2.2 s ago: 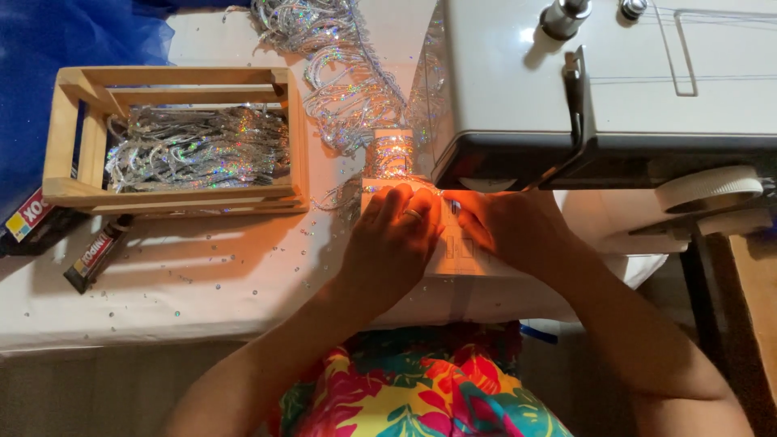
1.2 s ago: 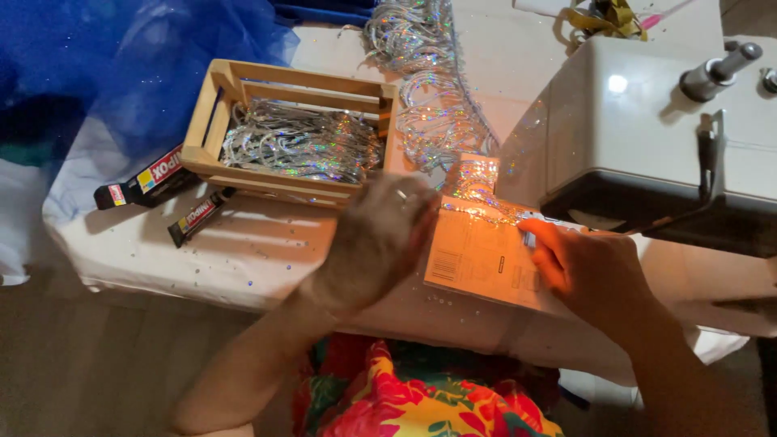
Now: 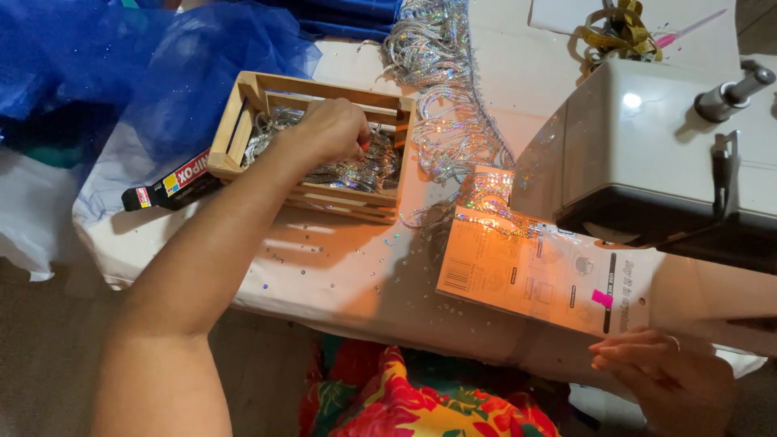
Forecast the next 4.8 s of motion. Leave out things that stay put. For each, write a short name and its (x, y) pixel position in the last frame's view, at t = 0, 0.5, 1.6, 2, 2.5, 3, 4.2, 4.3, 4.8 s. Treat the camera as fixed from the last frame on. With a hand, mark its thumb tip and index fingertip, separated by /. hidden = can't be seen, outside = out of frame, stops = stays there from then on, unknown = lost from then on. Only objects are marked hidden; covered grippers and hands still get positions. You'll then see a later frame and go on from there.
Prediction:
silver sequin strand: hidden (349, 141) (489, 312) (502, 316) (510, 285) (520, 237) (520, 238) (520, 237) (496, 237)
left hand: (361, 161)/(358, 153) (355, 141)/(353, 141) (468, 323)/(466, 318) (479, 324)/(479, 321) (506, 284)/(494, 283) (500, 245)/(503, 246) (496, 243)/(492, 251) (494, 244)/(493, 251) (453, 234)/(467, 241)
right hand: (595, 359)/(603, 357) (591, 377)/(602, 374) (536, 353)/(551, 328) (522, 330)/(533, 317) (545, 298)/(553, 296) (565, 265)/(565, 261) (548, 266)/(560, 263) (552, 262)/(562, 264) (558, 275)/(541, 246)

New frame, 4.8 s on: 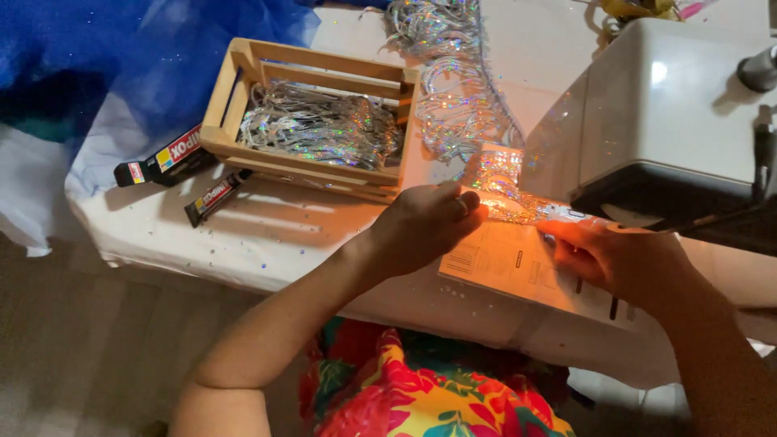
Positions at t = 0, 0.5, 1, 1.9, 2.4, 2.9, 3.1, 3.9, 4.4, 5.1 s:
silver sequin strand: (500, 217) (474, 213) stops
silver sequin strand: hidden hidden hidden (357, 141) (329, 115) (310, 110) (318, 117) (335, 133) (470, 255) (480, 263)
left hand: (455, 213)/(470, 220) (391, 240)/(384, 245) (323, 117)/(337, 122) (354, 142)/(357, 136) (326, 108)/(324, 108) (316, 99)/(313, 94) (327, 108)/(326, 105) (334, 105)/(329, 93) (457, 248)/(451, 249) (464, 256)/(461, 255)
right hand: (563, 257)/(546, 228) (561, 256)/(544, 225) (564, 252)/(544, 224) (584, 253)/(569, 229) (609, 250)/(619, 257) (686, 388)/(690, 363) outside (553, 390)/(572, 375) (519, 304)/(585, 303) (501, 281)/(553, 309)

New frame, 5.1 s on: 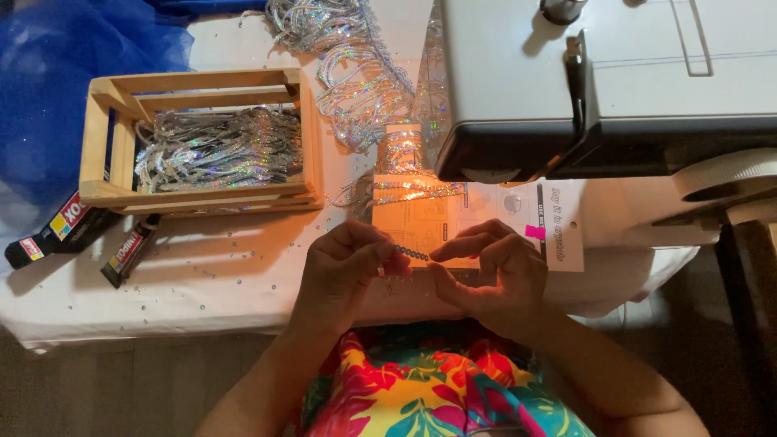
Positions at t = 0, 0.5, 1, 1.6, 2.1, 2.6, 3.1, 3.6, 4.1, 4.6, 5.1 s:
silver sequin strand: (404, 251) (404, 223) (400, 208) (422, 195) (424, 194) (424, 195) (425, 190) (427, 191) (398, 201) (398, 210) (398, 210)
left hand: (390, 248)/(388, 247) (370, 232)/(364, 222) (358, 214)/(361, 213) (455, 232)/(446, 208) (457, 233)/(450, 207) (458, 233)/(445, 204) (460, 235)/(447, 205) (459, 237)/(447, 205) (453, 246)/(440, 217) (251, 127)/(257, 126) (277, 139)/(292, 132)
right hand: (426, 265)/(478, 280) (473, 211)/(515, 236) (476, 208)/(503, 214) (480, 207)/(488, 202) (477, 217)/(478, 198) (474, 220)/(471, 204) (486, 218)/(500, 210) (490, 210)/(475, 187) (555, 285)/(580, 290) (553, 400)/(546, 394) (502, 414)/(501, 413)

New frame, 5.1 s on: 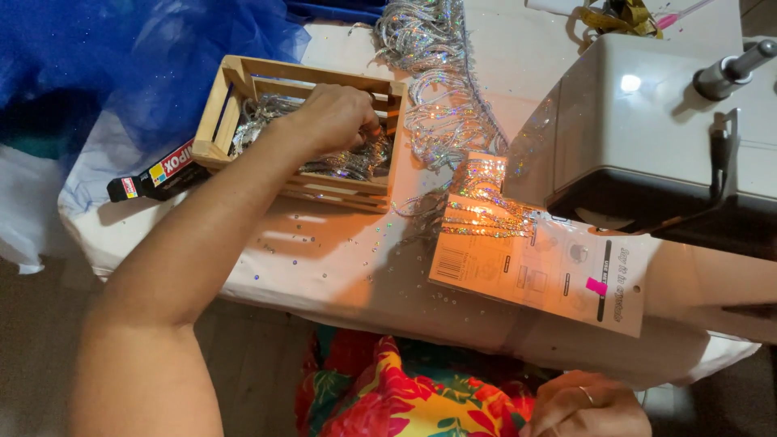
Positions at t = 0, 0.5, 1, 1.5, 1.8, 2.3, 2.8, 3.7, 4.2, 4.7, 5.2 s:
silver sequin strand: hidden (371, 143) (256, 90) (157, 66) (423, 230) (495, 294) (512, 286) (517, 234) (521, 234) (519, 234) (480, 237)
left hand: (358, 140)/(373, 136) (359, 138)/(369, 140) (252, 44)/(249, 35) outside (413, 230)/(418, 229) (483, 293)/(482, 290) (504, 307)/(499, 288) (501, 243)/(502, 247) (502, 249)/(502, 249) (500, 248)/(500, 249) (433, 232)/(438, 241)
right hand: outside outside/(523, 432) outside/(541, 433) outside/(542, 431) (539, 359)/(536, 348) (496, 304)/(518, 297) (525, 304)/(533, 300) (539, 250)/(542, 241) (550, 248)/(548, 236) (537, 252)/(538, 246) (536, 250)/(543, 248)

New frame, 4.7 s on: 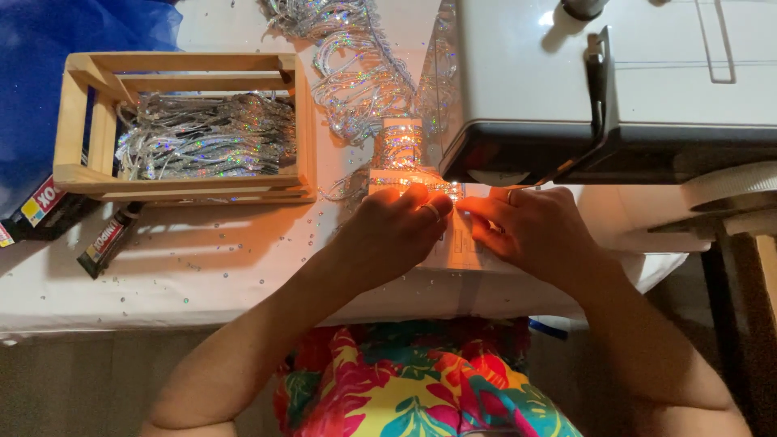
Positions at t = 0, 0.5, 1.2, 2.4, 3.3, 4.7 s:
silver sequin strand: (449, 200) (408, 213) (385, 209) (400, 209) stops
silver sequin strand: hidden hidden hidden (262, 131) (180, 111) (448, 205)
left hand: (433, 219)/(435, 219) (358, 218)/(366, 227) (315, 219)/(297, 228) (267, 141)/(256, 135) (157, 74)/(157, 71) (429, 240)/(439, 229)

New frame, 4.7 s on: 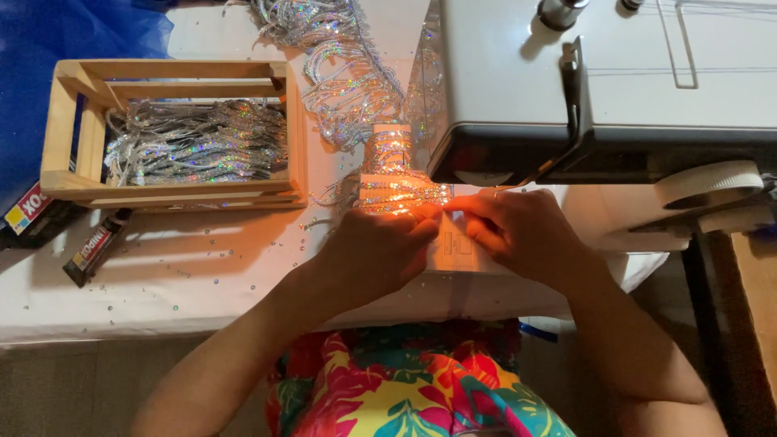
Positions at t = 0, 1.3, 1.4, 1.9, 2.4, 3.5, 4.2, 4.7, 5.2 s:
silver sequin strand: (437, 209) (439, 211) (441, 211) (443, 209) (424, 244) (445, 213) stops
left hand: (420, 244)/(428, 233) (423, 241)/(423, 234) (423, 243)/(423, 234) (423, 243)/(427, 236) (445, 244)/(441, 242) (413, 226)/(420, 236) (417, 230)/(428, 227) stops
right hand: (459, 218)/(454, 204) (470, 224)/(473, 226) (468, 228)/(470, 233) (484, 221)/(489, 226) (465, 247)/(499, 234) (458, 221)/(479, 219) (473, 239)/(503, 254) (461, 252)/(476, 242) (474, 245)/(489, 242)

